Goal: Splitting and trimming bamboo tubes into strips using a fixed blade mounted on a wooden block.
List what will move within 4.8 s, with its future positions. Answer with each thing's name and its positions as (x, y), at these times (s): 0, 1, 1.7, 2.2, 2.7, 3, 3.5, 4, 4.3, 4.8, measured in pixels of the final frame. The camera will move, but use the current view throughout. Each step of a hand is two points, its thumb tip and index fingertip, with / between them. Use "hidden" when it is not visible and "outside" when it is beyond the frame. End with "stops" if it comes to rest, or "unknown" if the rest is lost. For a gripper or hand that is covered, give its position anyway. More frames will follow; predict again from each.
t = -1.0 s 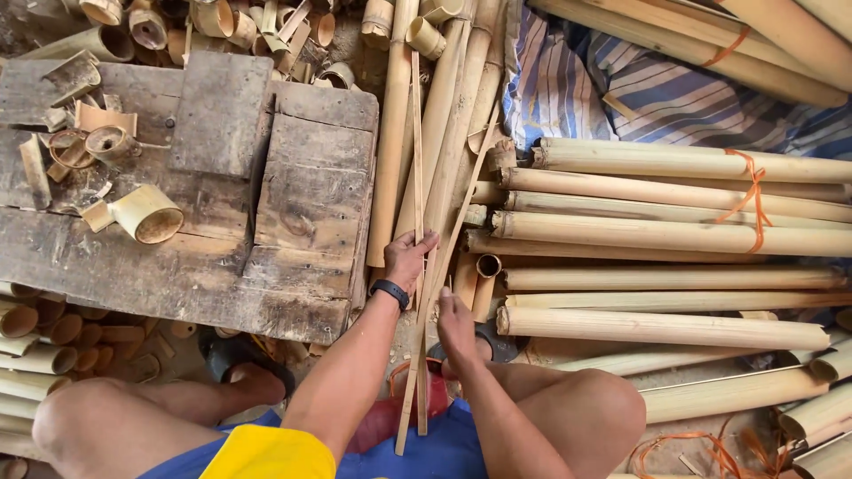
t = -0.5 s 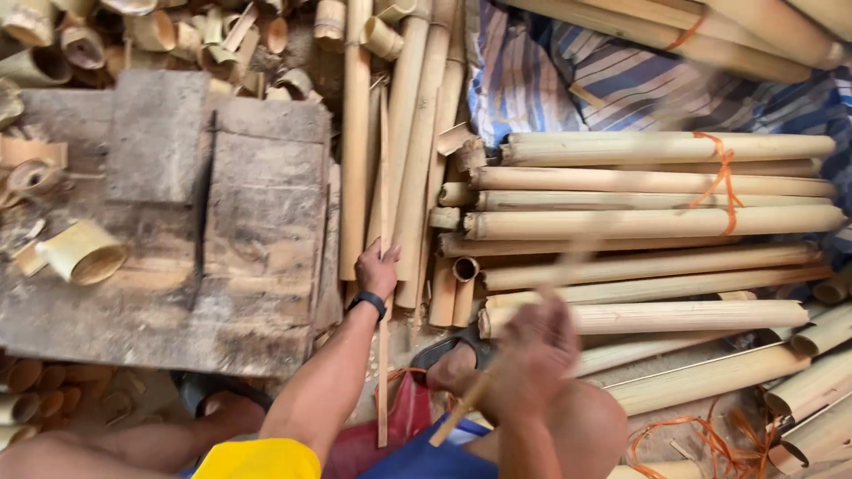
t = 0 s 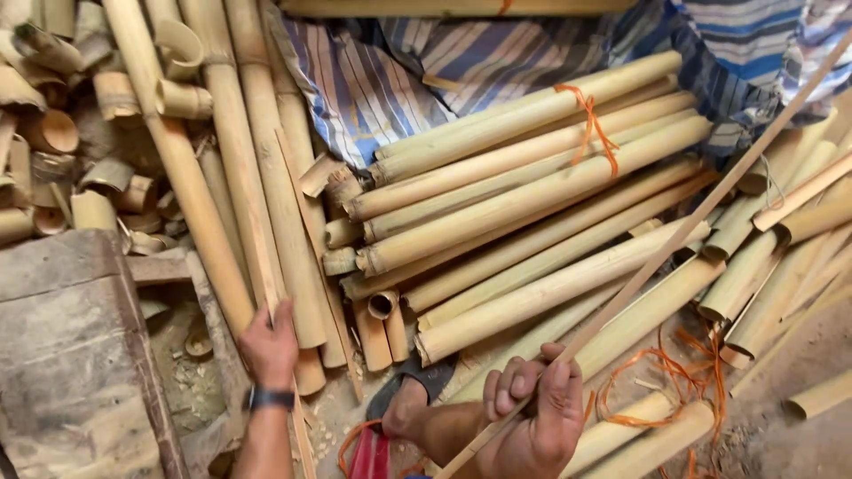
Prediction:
long thin bamboo strip: (659, 259) (526, 253) (362, 377) (387, 394) hidden hidden hidden hidden hidden hidden
thick bamboo tube: (237, 153) (420, 210) outside outside outside outside outside outside outside (160, 462)
left hand: (288, 290)/(276, 292) (157, 314)/(141, 272) outside outside outside outside (203, 455)/(147, 433) (220, 448)/(151, 416) (215, 425)/(174, 382) (198, 412)/(162, 374)
right hand: (569, 371)/(550, 347) (480, 339)/(464, 328) (346, 397)/(348, 392) (367, 407)/(386, 403) (397, 444)/(355, 387) (390, 403)/(354, 378) (347, 413)/(322, 363) (348, 409)/(336, 349) (372, 379)/(369, 315) (372, 367)/(380, 301)

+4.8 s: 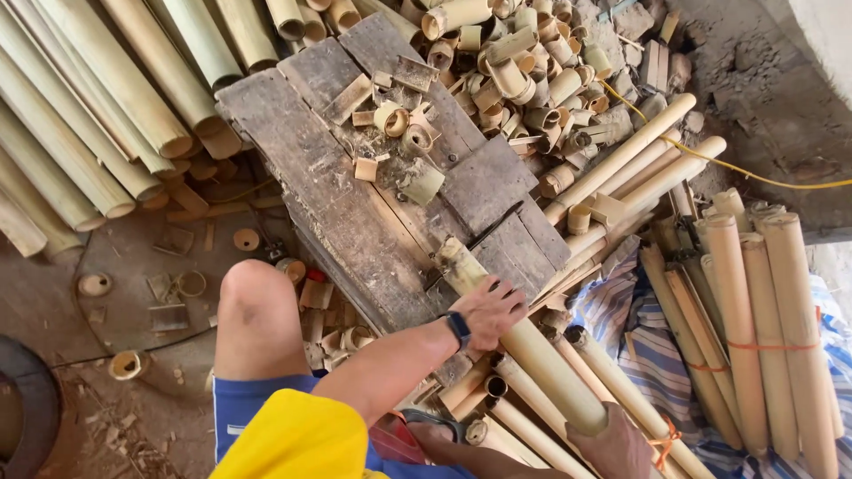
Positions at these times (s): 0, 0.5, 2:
thick bamboo tube: (543, 362) (541, 368) (537, 404)
right hand: (568, 426)/(604, 407) (565, 431)/(598, 409) (551, 478)/(584, 462)

